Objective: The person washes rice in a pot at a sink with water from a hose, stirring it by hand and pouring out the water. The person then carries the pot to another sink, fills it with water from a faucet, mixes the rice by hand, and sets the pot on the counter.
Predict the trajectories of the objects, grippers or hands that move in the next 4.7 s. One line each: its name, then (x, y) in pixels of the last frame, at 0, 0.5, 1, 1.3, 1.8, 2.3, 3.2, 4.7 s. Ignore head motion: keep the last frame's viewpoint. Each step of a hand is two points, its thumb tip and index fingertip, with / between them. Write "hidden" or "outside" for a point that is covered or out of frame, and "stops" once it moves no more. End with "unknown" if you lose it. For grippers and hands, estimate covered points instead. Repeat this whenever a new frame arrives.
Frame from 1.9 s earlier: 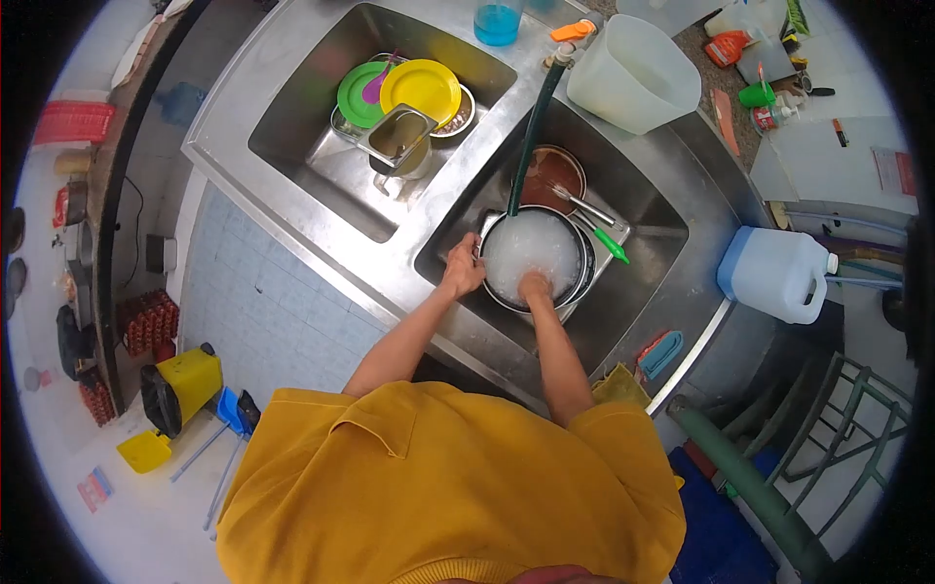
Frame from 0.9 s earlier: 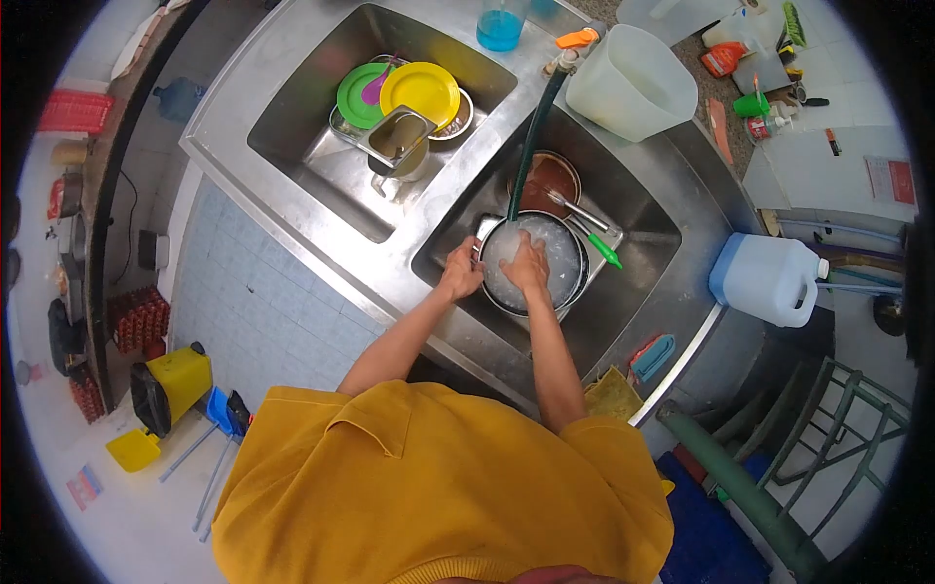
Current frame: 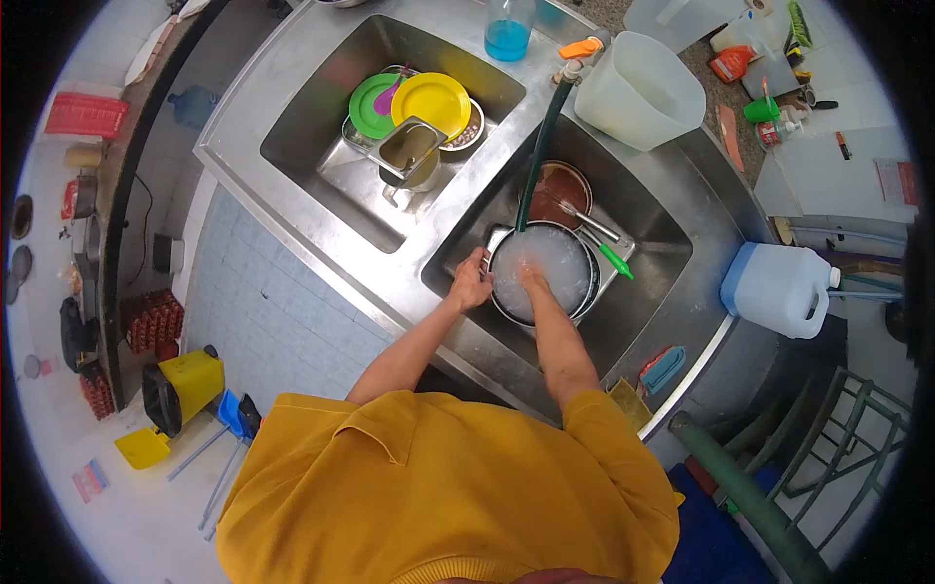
metal pot of rice: (541, 273) (541, 274) (541, 275) (540, 275) (542, 273) (538, 275) (539, 278) (554, 293)
left hand: (490, 276)/(487, 258) (490, 276)/(487, 258) (490, 276)/(487, 258) (490, 276)/(488, 258) (489, 275)/(487, 259) (491, 274)/(483, 260) (495, 257)/(487, 256) (516, 270)/(503, 264)
right hand: (513, 259)/(519, 254) (511, 280)/(534, 262) (521, 265)/(537, 248) (539, 240)/(551, 230) (546, 229)/(561, 219) (577, 283)/(589, 287) (583, 297)/(584, 307) (598, 324)/(594, 325)

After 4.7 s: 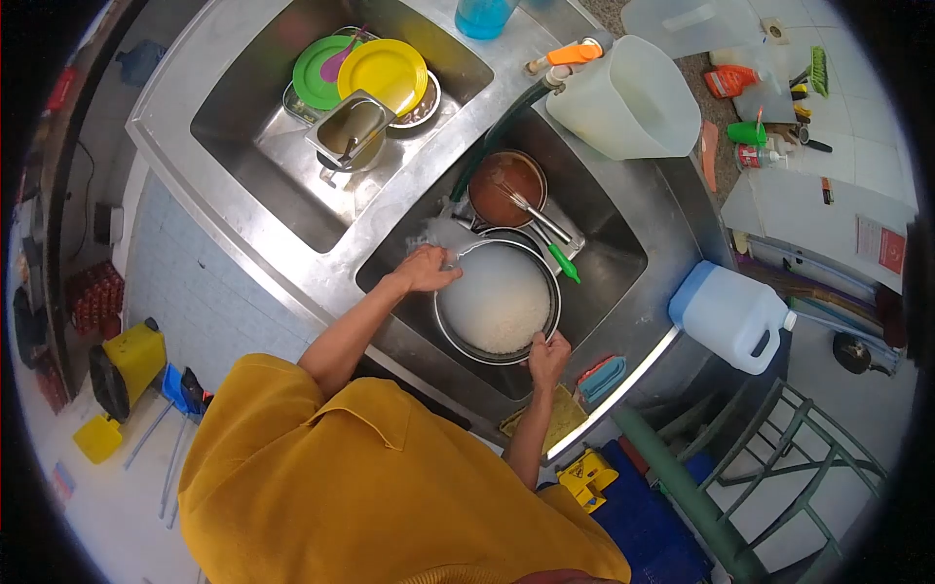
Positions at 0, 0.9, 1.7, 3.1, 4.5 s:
metal pot of rice: (497, 299) (503, 315) (502, 326) (510, 324) (511, 323)
left hand: (459, 274)/(445, 263) (458, 258)/(450, 266) (460, 264)/(446, 282) (454, 305)/(455, 290) (453, 306)/(459, 281)
right hand: (540, 335)/(537, 334) (548, 349)/(543, 349) (547, 364)/(544, 366) (554, 364)/(550, 368) (553, 356)/(555, 372)

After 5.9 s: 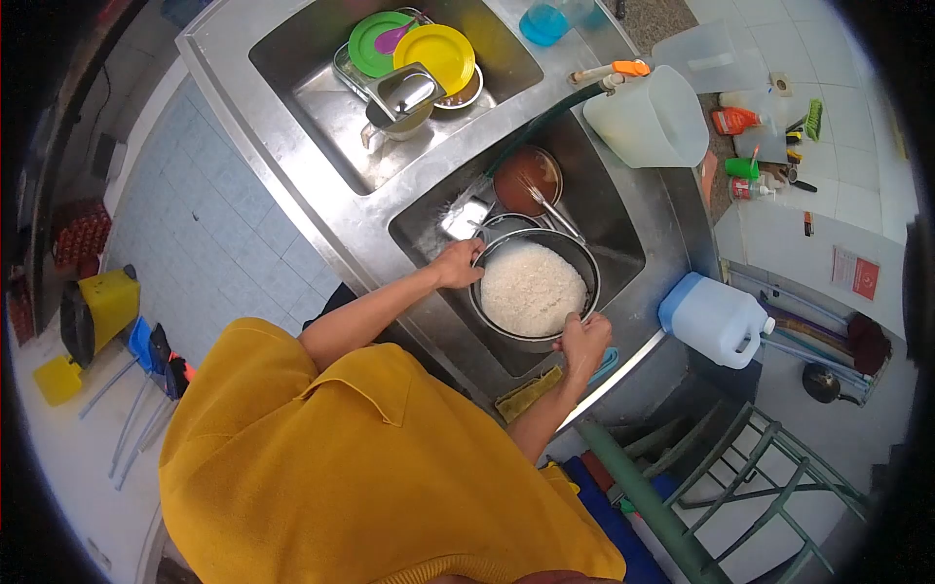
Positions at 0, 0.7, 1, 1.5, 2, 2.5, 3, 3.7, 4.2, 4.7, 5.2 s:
metal pot of rice: (535, 288) (530, 287) (528, 287) (527, 285) (394, 231) (250, 159) (230, 167) (238, 169) (235, 169) (227, 157) (104, 132)
left hand: (478, 272)/(482, 249) (475, 271)/(478, 249) (473, 271)/(477, 247) (471, 268)/(468, 247) (312, 244)/(303, 222) (194, 189)/(192, 169) (182, 195)/(181, 181) (187, 201)/(184, 187) (181, 197)/(179, 185) (171, 188)/(171, 173) (85, 173)/(84, 172)
right hand: (576, 314)/(577, 329) (574, 315)/(575, 329) (571, 316)/(571, 320) (573, 324)/(570, 331) (469, 255)/(464, 253) (321, 154)/(333, 165) (613, 66)/(631, 48) (612, 52)/(617, 58) (297, 160)/(322, 172) (300, 161)/(307, 163) (135, 111)/(135, 112)

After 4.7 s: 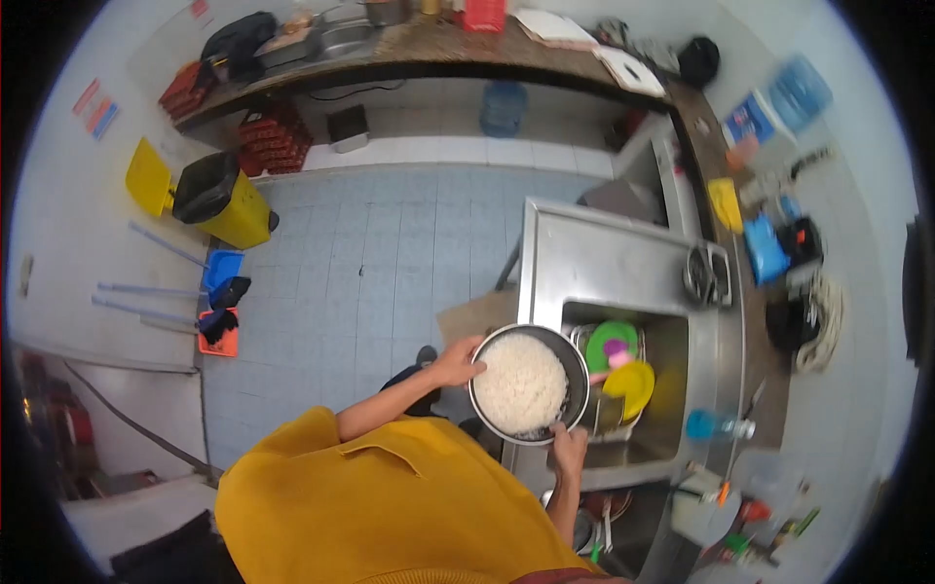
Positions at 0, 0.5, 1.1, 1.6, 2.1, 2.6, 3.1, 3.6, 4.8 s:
metal pot of rice: (527, 384) (460, 220) (395, 89) (361, 42) (345, 39) (348, 59) (346, 53) stops
chrome swivel faucet: hidden (337, 7) (337, 7) (337, 7) (337, 7) (338, 10) (346, 8) (348, 10) (356, 16)
left hand: (484, 362)/(490, 349) (411, 213)/(408, 206) (366, 100)/(360, 99) (336, 53)/(332, 51) (308, 28)/(306, 28) (322, 22)/(320, 20) (340, 30)/(335, 27) (335, 64)/(328, 72) (339, 65)/(327, 63)
right hand: (556, 429)/(554, 429) (502, 259)/(500, 257) (432, 93)/(428, 94) (386, 44)/(385, 45) (359, 40)/(361, 40) (361, 60)/(361, 61) (359, 52)/(366, 55) outside (333, 60)/(335, 57)

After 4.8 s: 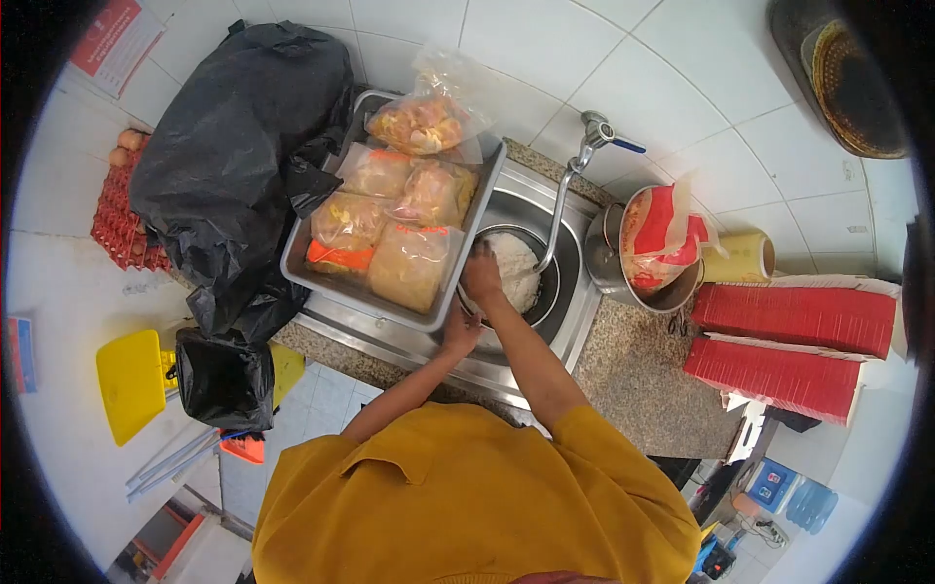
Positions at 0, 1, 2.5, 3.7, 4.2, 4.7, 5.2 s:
left hand: (478, 321)/(453, 287) (479, 315)/(457, 282) (470, 306)/(468, 300) (470, 308)/(456, 283) (469, 310)/(459, 288) (471, 307)/(461, 289) (472, 306)/(462, 297)
right hand: (465, 268)/(470, 248) (484, 267)/(491, 265) (508, 310)/(504, 296) (523, 260)/(506, 255) (514, 267)/(498, 257) (543, 288)/(553, 286) (599, 141)/(617, 138)

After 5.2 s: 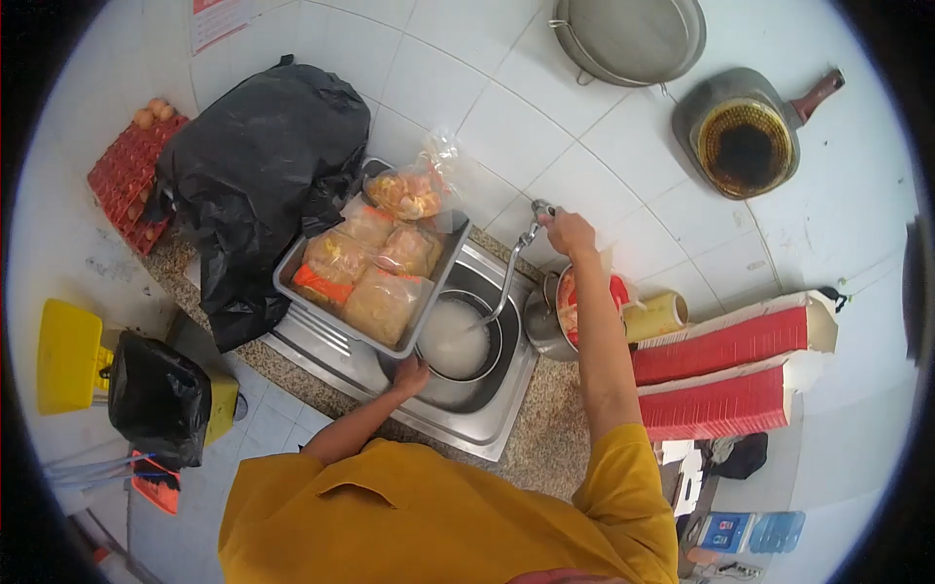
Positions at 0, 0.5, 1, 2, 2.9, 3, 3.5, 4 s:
right hand: (546, 217)/(559, 217) (546, 214)/(556, 217) (546, 216)/(556, 218) (545, 215)/(554, 218) (557, 221)/(554, 208) (555, 219)/(552, 207) (552, 218)/(553, 210) (533, 230)/(548, 235)

